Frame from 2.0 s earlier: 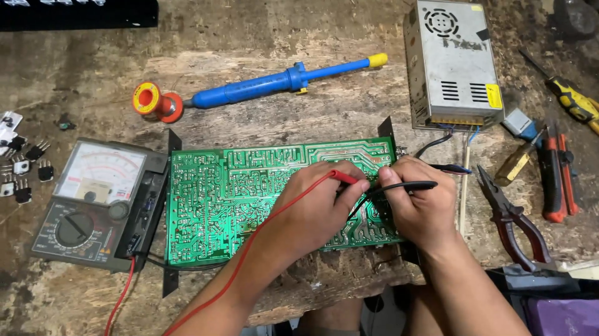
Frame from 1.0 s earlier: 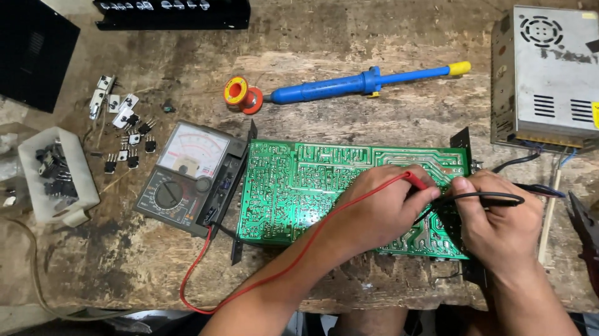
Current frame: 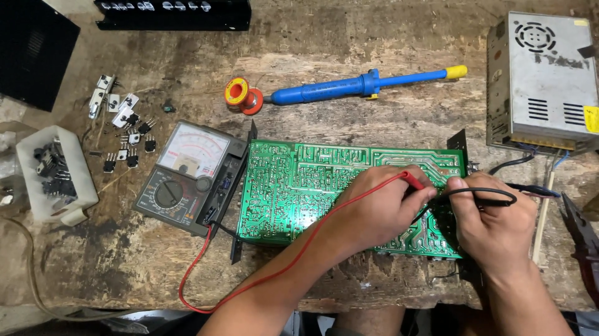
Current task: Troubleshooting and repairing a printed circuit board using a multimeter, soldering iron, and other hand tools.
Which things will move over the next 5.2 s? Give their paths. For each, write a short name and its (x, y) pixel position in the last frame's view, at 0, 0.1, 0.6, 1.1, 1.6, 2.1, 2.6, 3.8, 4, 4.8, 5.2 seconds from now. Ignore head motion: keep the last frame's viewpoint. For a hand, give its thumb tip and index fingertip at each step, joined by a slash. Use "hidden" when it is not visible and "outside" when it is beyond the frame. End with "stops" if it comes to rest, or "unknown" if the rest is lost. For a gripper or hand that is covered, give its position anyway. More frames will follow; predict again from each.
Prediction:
left hand: (431, 191)/(426, 195) (432, 190)/(427, 194) (429, 192)/(429, 194) (429, 189)/(430, 193) (428, 187)/(429, 191) (427, 187)/(427, 192) (433, 186)/(427, 197) (432, 173)/(436, 171) (433, 175)/(437, 172) (445, 179)/(440, 179) (444, 188)/(440, 185)
right hand: (455, 184)/(456, 197) (455, 183)/(453, 196) (456, 176)/(457, 200) (457, 177)/(458, 200) (457, 176)/(459, 201) (456, 175)/(455, 197) (454, 182)/(454, 190) (469, 168)/(464, 191) (467, 167)/(462, 191) unknown

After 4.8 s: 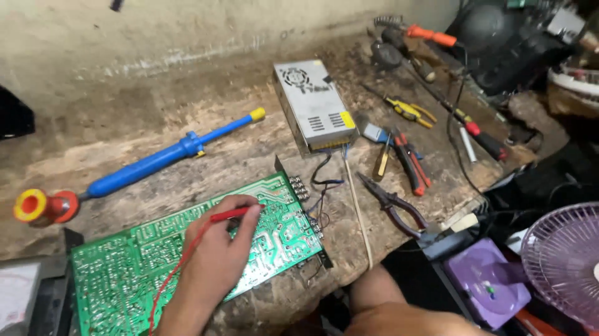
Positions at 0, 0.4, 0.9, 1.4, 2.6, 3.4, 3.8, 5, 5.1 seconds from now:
red multimeter probe: (230, 214) (224, 224) (224, 227) (302, 312) hidden hidden hidden hidden hidden
orange and black utility knife: (410, 163) (410, 163) (413, 165) (454, 170) (338, 206) (318, 199) (314, 199) stops
left hand: (255, 207)/(258, 206) (244, 218)/(245, 215) (241, 218)/(241, 215) (322, 294)/(298, 302) (344, 319)/(346, 318) (345, 325)/(348, 322) (345, 324)/(347, 319) stops

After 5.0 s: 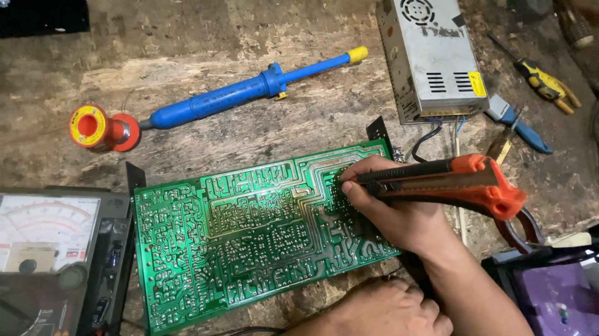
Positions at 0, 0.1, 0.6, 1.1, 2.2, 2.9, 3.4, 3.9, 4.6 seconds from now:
orange and black utility knife: (435, 183) (435, 186) (488, 170) (462, 189) (455, 179) (455, 174) (467, 175) (463, 176) (460, 181)
right hand: (347, 187)/(343, 186) (347, 189)/(344, 187) (390, 178)/(383, 175) (375, 190)/(374, 191) (375, 187)/(374, 185) (377, 186)/(374, 183) (380, 172)/(378, 169) (377, 174)/(373, 171) (377, 175)/(373, 171)

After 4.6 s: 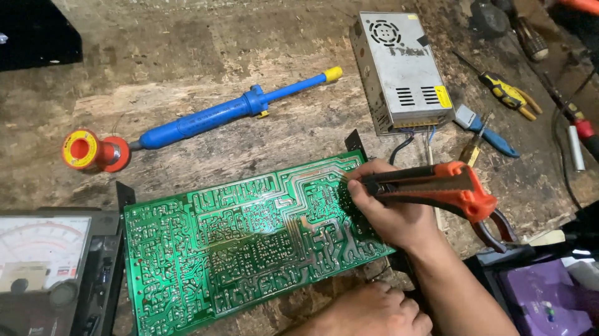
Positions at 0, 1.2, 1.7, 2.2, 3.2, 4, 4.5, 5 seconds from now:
orange and black utility knife: (426, 186) (424, 183) (424, 185) (429, 190) (428, 184) (423, 183) (391, 183) (470, 221)
right hand: (351, 184)/(349, 180) (351, 183)/(352, 181) (350, 186)/(350, 184) (351, 182)/(350, 177) (353, 181)/(352, 179) (351, 180)/(349, 177) (342, 177)/(344, 178) (404, 181)/(381, 162)

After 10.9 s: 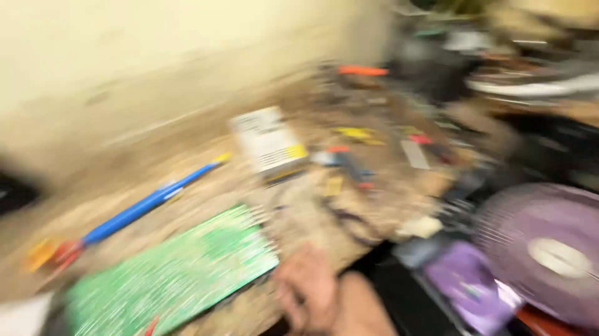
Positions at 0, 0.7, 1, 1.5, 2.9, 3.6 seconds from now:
red multimeter probe: hidden (94, 280) (98, 277) (106, 278) (139, 277) (143, 276)
left hand: outside/(146, 331) (102, 264)/(104, 264) (103, 261)/(107, 265) (118, 264)/(124, 265) (150, 273)/(155, 273) (153, 272)/(160, 273)
right hand: (284, 299)/(282, 283) (160, 274)/(158, 269) (164, 268)/(166, 272) (160, 267)/(166, 273) (171, 266)/(171, 270) (177, 266)/(177, 271)

